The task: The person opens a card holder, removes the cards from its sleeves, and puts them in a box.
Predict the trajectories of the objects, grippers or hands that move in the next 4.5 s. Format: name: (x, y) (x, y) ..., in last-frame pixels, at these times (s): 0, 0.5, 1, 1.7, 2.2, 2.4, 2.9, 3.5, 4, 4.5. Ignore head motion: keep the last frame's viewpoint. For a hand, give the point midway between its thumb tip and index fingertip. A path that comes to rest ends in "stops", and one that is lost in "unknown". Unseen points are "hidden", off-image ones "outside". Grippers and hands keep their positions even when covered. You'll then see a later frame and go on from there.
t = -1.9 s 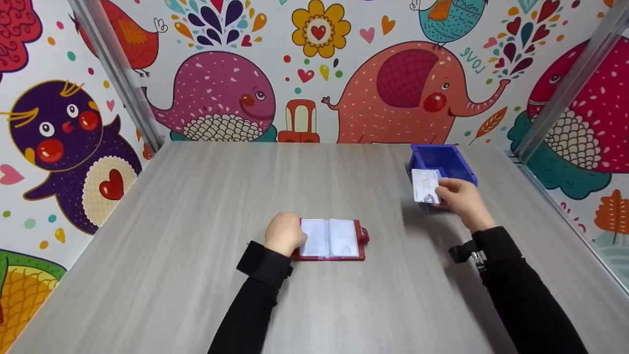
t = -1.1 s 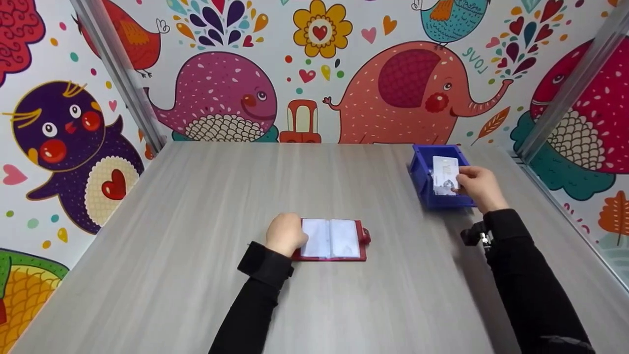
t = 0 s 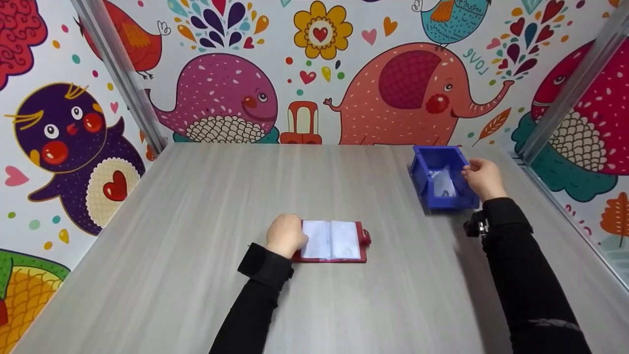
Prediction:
right hand: (469, 171) (465, 170) (462, 168) (442, 172) (421, 183) (411, 191) (393, 203) (373, 220) (362, 232) (355, 237)

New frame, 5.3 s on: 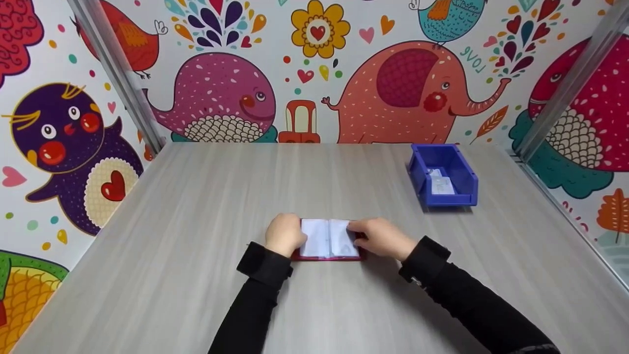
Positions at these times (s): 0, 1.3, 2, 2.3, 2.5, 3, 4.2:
left hand: (299, 239) (297, 238) (319, 249) (326, 250) stops
right hand: (352, 240) (344, 248) (344, 247) (346, 248) (345, 248) (343, 247) (345, 228)

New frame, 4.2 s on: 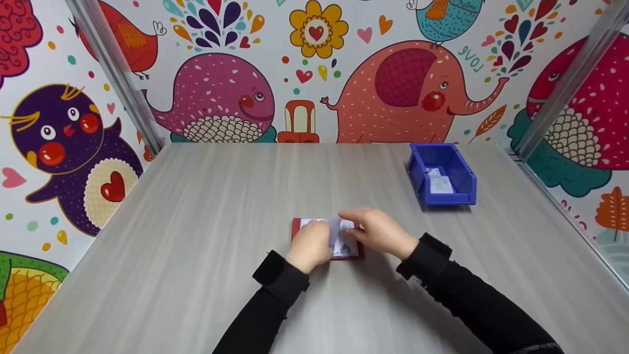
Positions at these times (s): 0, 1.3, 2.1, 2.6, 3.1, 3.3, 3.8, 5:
left hand: (326, 249) (306, 242) (303, 242) (303, 242) (303, 242) (307, 240) (323, 235) (325, 243)
right hand: (344, 228) (345, 240) (353, 245) (354, 247) (356, 247) (354, 247) (353, 244) (357, 248)

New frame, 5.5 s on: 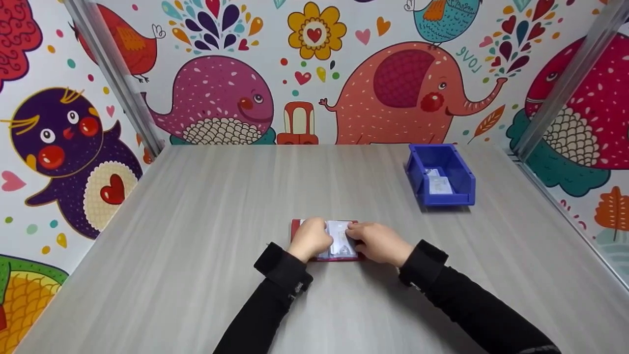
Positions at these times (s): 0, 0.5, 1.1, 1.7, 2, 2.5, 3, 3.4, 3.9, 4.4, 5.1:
white printed card: (338, 238) (338, 237) (338, 237) (338, 237) (338, 237) (338, 237) (338, 237) (338, 237) (334, 236) (326, 235) (318, 231)
left hand: (324, 243) (324, 241) (325, 241) (328, 239) (326, 239) (326, 240) (327, 240) (326, 240) (320, 238) (314, 238) (306, 233)

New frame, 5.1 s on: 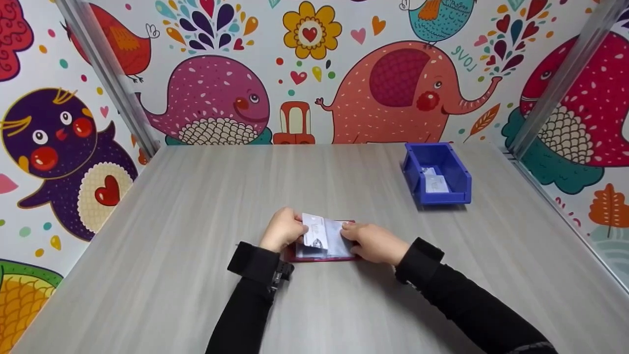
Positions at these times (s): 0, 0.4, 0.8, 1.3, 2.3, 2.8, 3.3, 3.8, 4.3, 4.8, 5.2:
white printed card: (314, 231) (314, 225) (319, 218) (323, 211) (328, 211) (333, 213) (337, 215) stops
left hand: (303, 233) (302, 226) (307, 220) (311, 212) (316, 212) (320, 214) (325, 216) stops
right hand: (347, 246) (346, 245) (347, 245) (349, 244) (349, 215) stops

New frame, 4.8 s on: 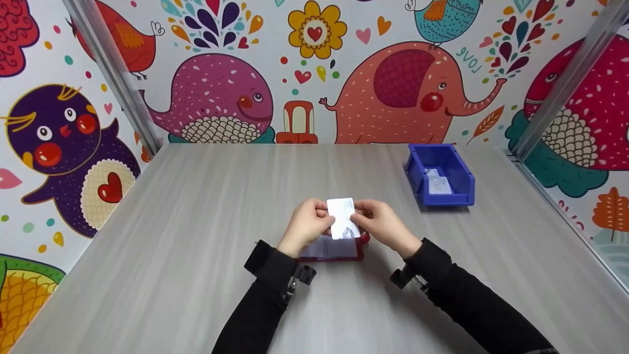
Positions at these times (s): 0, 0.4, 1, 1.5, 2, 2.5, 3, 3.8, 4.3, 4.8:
white printed card: (343, 218) (343, 217) (353, 213) (364, 209) (380, 204) (400, 198) (417, 192) (432, 176) (437, 169) (443, 167)
left hand: (331, 219) (331, 217) (322, 211) (310, 215) (304, 229) (301, 237) stops
right hand: (350, 217) (350, 215) (360, 210) (372, 206) (388, 202) (408, 197) (425, 192) (441, 177) (448, 170) (457, 169)

